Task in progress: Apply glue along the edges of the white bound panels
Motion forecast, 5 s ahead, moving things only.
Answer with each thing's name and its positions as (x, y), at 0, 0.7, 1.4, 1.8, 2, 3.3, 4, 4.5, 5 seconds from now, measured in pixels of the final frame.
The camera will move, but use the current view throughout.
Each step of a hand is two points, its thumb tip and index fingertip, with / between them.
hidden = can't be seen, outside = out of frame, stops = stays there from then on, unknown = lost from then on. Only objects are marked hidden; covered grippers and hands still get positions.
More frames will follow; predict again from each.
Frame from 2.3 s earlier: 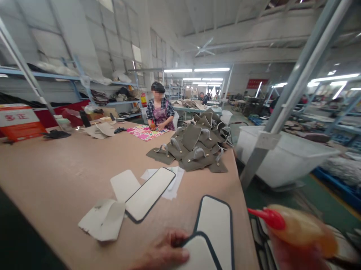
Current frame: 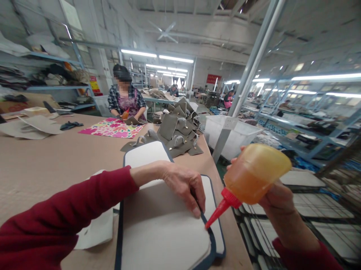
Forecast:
amber glue bottle with red nozzle: (254, 175) (265, 179) (261, 176) (261, 179) (261, 181) (256, 188) (262, 191) (265, 195) (222, 200)
white panel with navy binding: (162, 229) (158, 207) (153, 201) (149, 205) (149, 207) (147, 198) (146, 198) (157, 195) (161, 191)
left hand: (198, 219)/(201, 227) (193, 195)/(191, 196) (187, 179)/(184, 183) (185, 174)/(181, 180) (184, 174)/(180, 180) (179, 166)/(177, 171) (172, 155)/(171, 160) (175, 156)/(172, 161) (174, 153)/(173, 157)
right hand: (263, 178)/(248, 151) (268, 185)/(259, 158) (261, 182)/(267, 161) (261, 187)/(263, 164) (260, 188)/(261, 164) (257, 197)/(252, 169) (255, 197)/(268, 185) (254, 200)/(276, 190) (221, 211)/(240, 189)

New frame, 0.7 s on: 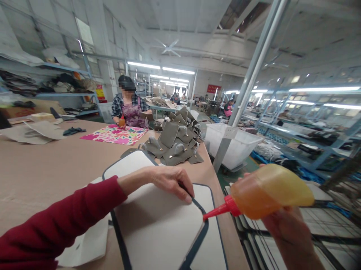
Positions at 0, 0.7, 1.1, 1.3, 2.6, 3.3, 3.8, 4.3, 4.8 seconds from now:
amber glue bottle with red nozzle: (267, 192) (263, 188) (264, 192) (264, 194) (259, 202) (265, 206) (268, 209) (224, 214) (277, 183)
white panel with navy binding: (156, 221) (151, 214) (148, 218) (147, 221) (146, 210) (145, 209) (156, 206) (160, 202) (144, 215)
left hand: (193, 208)/(191, 209) (188, 191)/(184, 194) (185, 185)/(181, 191) (184, 185)/(180, 190) (179, 176)/(178, 182) (173, 164)/(171, 169) (176, 165)/(172, 170) (175, 162)/(173, 166) (177, 179)/(175, 186)
right hand: (271, 199)/(260, 170) (264, 195)/(269, 173) (264, 201)/(265, 176) (263, 202)/(263, 176) (261, 212)/(254, 181) (258, 211)/(271, 199) (257, 215)/(280, 204) (223, 226)/(243, 203) (281, 190)/(281, 171)

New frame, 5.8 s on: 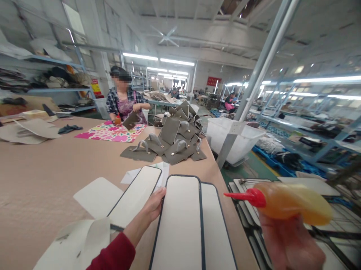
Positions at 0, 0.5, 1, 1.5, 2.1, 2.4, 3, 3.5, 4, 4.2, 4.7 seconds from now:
amber glue bottle with red nozzle: (290, 202) (267, 187) (265, 179) (259, 180) (258, 187) (255, 190) (256, 197) (256, 206) (257, 213) (259, 216) (260, 219)
white panel with navy binding: (179, 227) (183, 224) (176, 212) (177, 211) (175, 215) (174, 217) (171, 222) (170, 225) (171, 219) (172, 215) (172, 207)
left hand: (170, 188)/(172, 189) (173, 211)/(173, 193) (167, 199)/(165, 186) (168, 197)/(168, 184) (170, 192)/(171, 180) (170, 190)/(172, 178) (171, 187)/(174, 176) (170, 185)/(172, 174) (169, 181)/(172, 175) (168, 180)/(173, 177) (167, 178)/(171, 175)
right hand: (298, 208)/(290, 190) (270, 192)/(270, 181) (268, 186)/(275, 172) (260, 187)/(266, 177) (258, 193)/(263, 183) (256, 197)/(262, 185) (255, 205)/(260, 190) (257, 216)/(261, 197) (258, 224)/(257, 206) (260, 227)/(258, 210) (261, 230)/(258, 211)

